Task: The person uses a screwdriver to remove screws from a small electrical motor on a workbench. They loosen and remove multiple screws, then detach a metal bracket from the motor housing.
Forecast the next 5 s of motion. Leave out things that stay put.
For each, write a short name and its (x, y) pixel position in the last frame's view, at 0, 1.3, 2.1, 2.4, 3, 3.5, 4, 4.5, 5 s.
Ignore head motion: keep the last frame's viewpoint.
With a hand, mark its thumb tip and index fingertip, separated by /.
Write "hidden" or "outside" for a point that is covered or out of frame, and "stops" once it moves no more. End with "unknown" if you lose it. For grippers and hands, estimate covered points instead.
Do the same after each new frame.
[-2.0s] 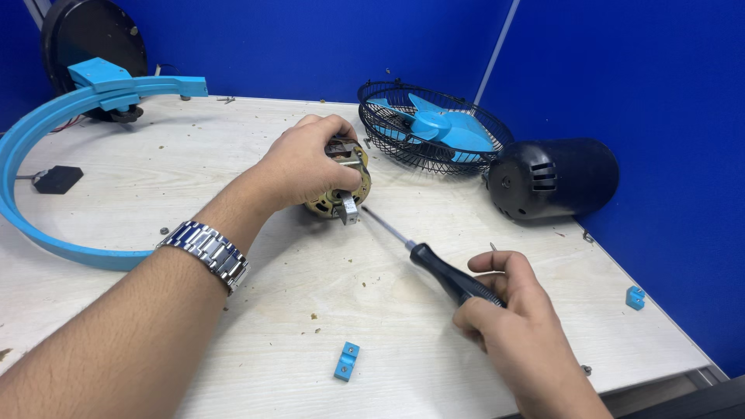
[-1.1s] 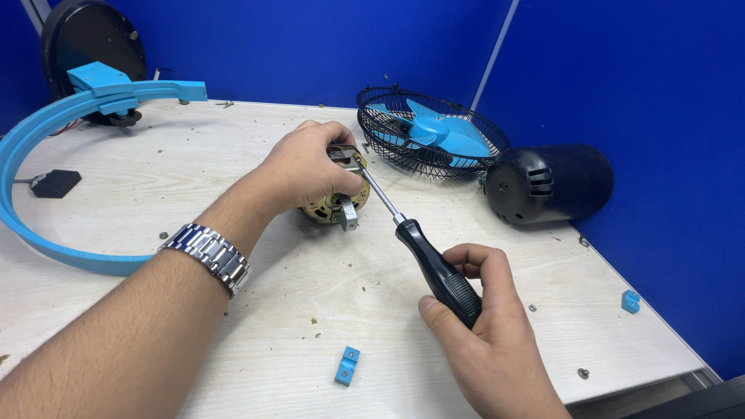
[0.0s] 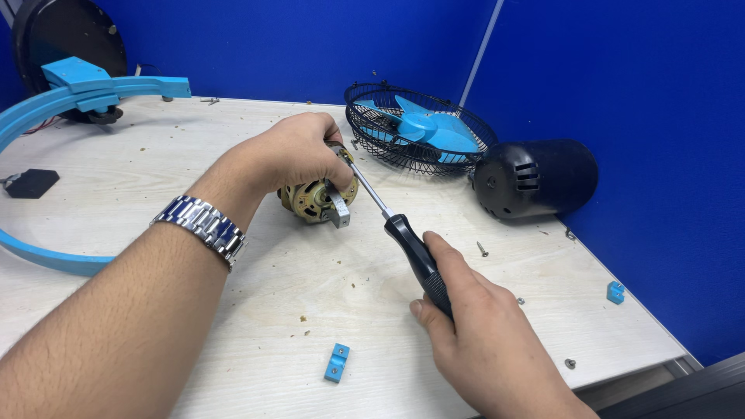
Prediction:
black-handled screwdriver: (406, 240) (412, 232) (416, 238) (411, 244) (406, 244) (409, 233) (406, 245) (410, 246) (396, 160)
right hand: (427, 318)/(442, 262) (467, 253)/(433, 268) (428, 279)/(443, 254) (430, 308)/(442, 278) (417, 303)/(430, 272) (417, 278)/(414, 238) (415, 289)/(435, 273) (429, 312)/(448, 287) (358, 170)/(365, 178)

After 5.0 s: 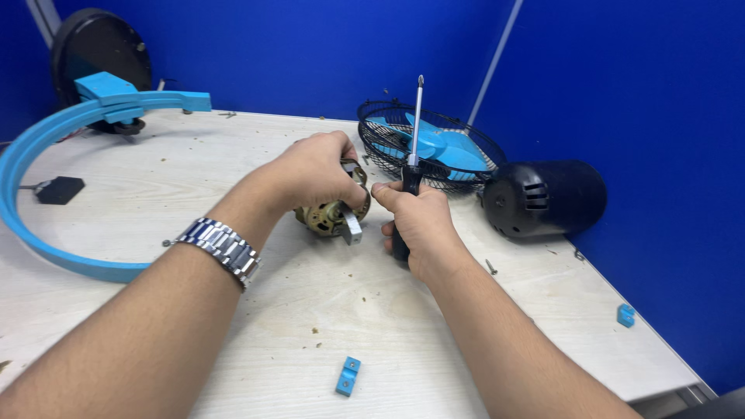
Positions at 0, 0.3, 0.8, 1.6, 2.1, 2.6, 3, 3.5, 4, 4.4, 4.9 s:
black-handled screwdriver: (411, 177) (402, 157) (404, 163) (428, 186) (434, 217) (399, 162) (399, 165) (452, 205) (463, 199) (469, 201) (449, 202)
brass-colored electric motor: (333, 203) (336, 202) (336, 201) (335, 203) (334, 204) (332, 203) (331, 205) (331, 202) (334, 197) (334, 197) (322, 189)
small metal bolt: hidden (367, 175) (368, 181) (414, 218) (418, 231) (418, 231) (417, 232) (417, 233) (412, 224) (408, 217) (404, 208)
small metal nut: hidden hidden hidden hidden hidden hidden (370, 179) (432, 221) hidden hidden hidden
left hand: (357, 207)/(349, 170) (362, 213)/(351, 165) (360, 212)/(351, 165) (360, 210)/(352, 168) (356, 207)/(355, 167) (353, 212)/(366, 174) (348, 216)/(365, 177) (352, 211)/(364, 170) (444, 221)/(439, 201) (419, 239)/(411, 231) (398, 208)/(390, 215)
right hand: (374, 187)/(380, 194) (367, 176)/(374, 184) (375, 183)/(374, 185) (400, 203)/(401, 198) (426, 241)/(430, 238) (371, 177)/(369, 172) (373, 177)/(373, 180) (434, 222)/(439, 227) (440, 214)/(444, 219) (440, 217)/(447, 212) (422, 206)/(423, 203)

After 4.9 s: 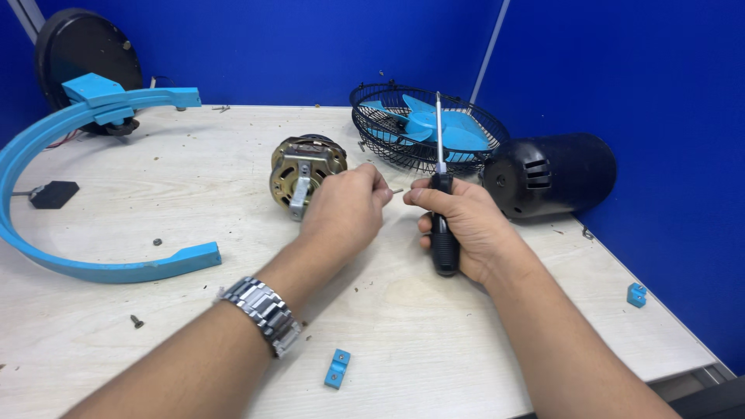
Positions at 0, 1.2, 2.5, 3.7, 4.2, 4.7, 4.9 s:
black-handled screwdriver: (441, 184) (406, 178) (411, 207) (398, 234) stops
brass-colored electric motor: (307, 175) (294, 165) stops
small metal bolt: (395, 192) (371, 194) (370, 194) (373, 198) stops
small metal nut: hidden (375, 192) (423, 338) (423, 338) hidden hidden hidden
left hand: (389, 192)/(381, 199) (364, 191)/(363, 204) (363, 194)/(360, 202) (363, 200)/(359, 205) stops
right hand: (413, 190)/(414, 186) (377, 186)/(381, 196) (390, 223)/(408, 229) (475, 315)/(467, 301) (415, 332)/(420, 324) (429, 321)/(435, 320) (402, 251)/(401, 250)

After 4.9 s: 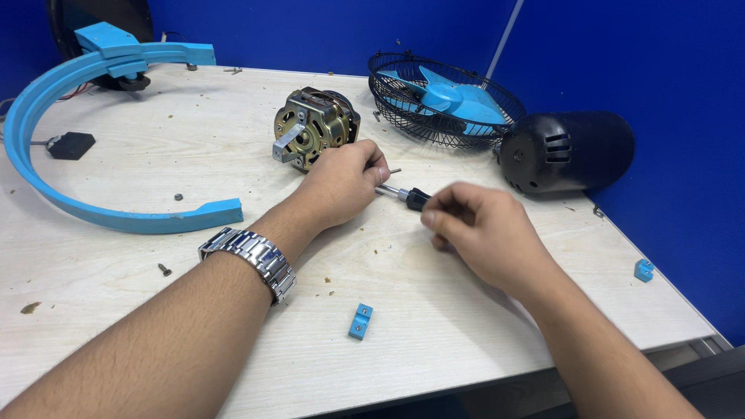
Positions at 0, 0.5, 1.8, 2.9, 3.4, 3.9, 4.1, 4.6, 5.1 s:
small metal bolt: (393, 171) (389, 157) (396, 153) (403, 143) (401, 140) (402, 142) stops
small metal nut: hidden (394, 155) (399, 153) (406, 144) (404, 141) hidden hidden hidden (397, 146)
left hand: (387, 170)/(381, 174) (383, 154)/(381, 164) (390, 146)/(393, 155) (400, 140)/(403, 148) (397, 139)/(402, 143) (401, 139)/(406, 165) (400, 136)/(407, 159) (393, 138)/(401, 158) (390, 143)/(399, 165)
right hand: (423, 218)/(421, 218) (393, 141)/(397, 140) (407, 146)/(399, 143) (408, 143)/(405, 136) (403, 142)/(404, 148) (411, 134)/(411, 150) (409, 137)/(409, 165) (414, 138)/(406, 150) (391, 144)/(401, 147)

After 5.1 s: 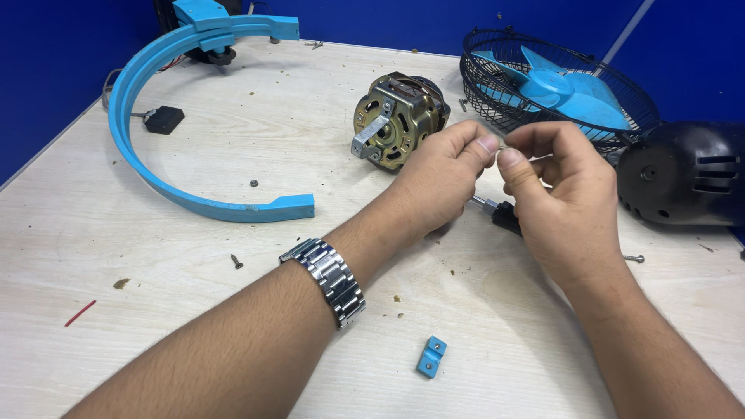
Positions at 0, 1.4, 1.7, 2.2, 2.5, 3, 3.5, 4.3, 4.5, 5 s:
small metal bolt: (502, 145) (506, 164) (505, 163) (504, 162) (503, 163) hidden hidden (498, 160) (500, 162) (504, 164)
small metal nut: (503, 147) (512, 166) (509, 164) (508, 164) (508, 165) hidden hidden (501, 160) (503, 162) (506, 165)
left hand: (492, 141)/(497, 167) (494, 150)/(493, 183) stops
right hand: (502, 145)/(509, 149) (528, 140)/(511, 176) (528, 133)/(510, 180) (519, 141)/(509, 172) (518, 144)/(508, 179) (501, 156)/(509, 167) (497, 159)/(504, 163) (511, 148)/(516, 163) (515, 153)/(518, 164) (502, 163)/(509, 169)

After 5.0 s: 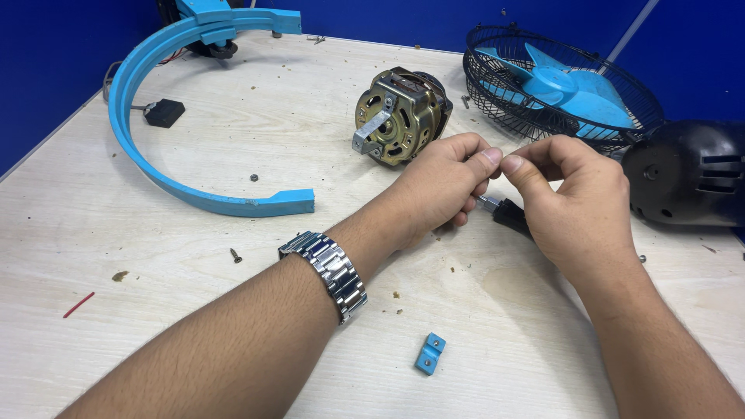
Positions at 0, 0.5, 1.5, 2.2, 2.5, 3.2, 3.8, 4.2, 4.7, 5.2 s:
black-handled screwdriver: (511, 215) (511, 215) (511, 215) (511, 215) (511, 215) (532, 205) (489, 223) (515, 220) (511, 234) (511, 235)
brass-colored electric motor: (402, 116) (402, 116) (402, 116) (402, 116) (402, 116) (424, 124) (426, 125) stops
small metal bolt: (508, 163) (511, 164) (517, 158) (563, 190) hidden hidden (613, 221) stops
small metal nut: (511, 163) (514, 165) hidden (565, 190) hidden hidden (610, 218) stops
left hand: (497, 153)/(500, 180) (505, 168)/(506, 170) (522, 164)/(515, 162) (460, 102)/(465, 93) (386, 33)/(375, 7) (388, 84)/(387, 82) (396, 87)/(392, 83) (437, 109)/(413, 79) (451, 141)/(426, 80) (447, 121)/(416, 82)
right hand: (507, 161)/(514, 168) (524, 156)/(515, 173) (527, 139)/(517, 171) (566, 171)/(580, 180) (507, 189)/(523, 192) (523, 179)/(526, 188) (467, 248)/(493, 196) (508, 238)/(504, 215) (510, 255)/(503, 220) (513, 258)/(503, 225)

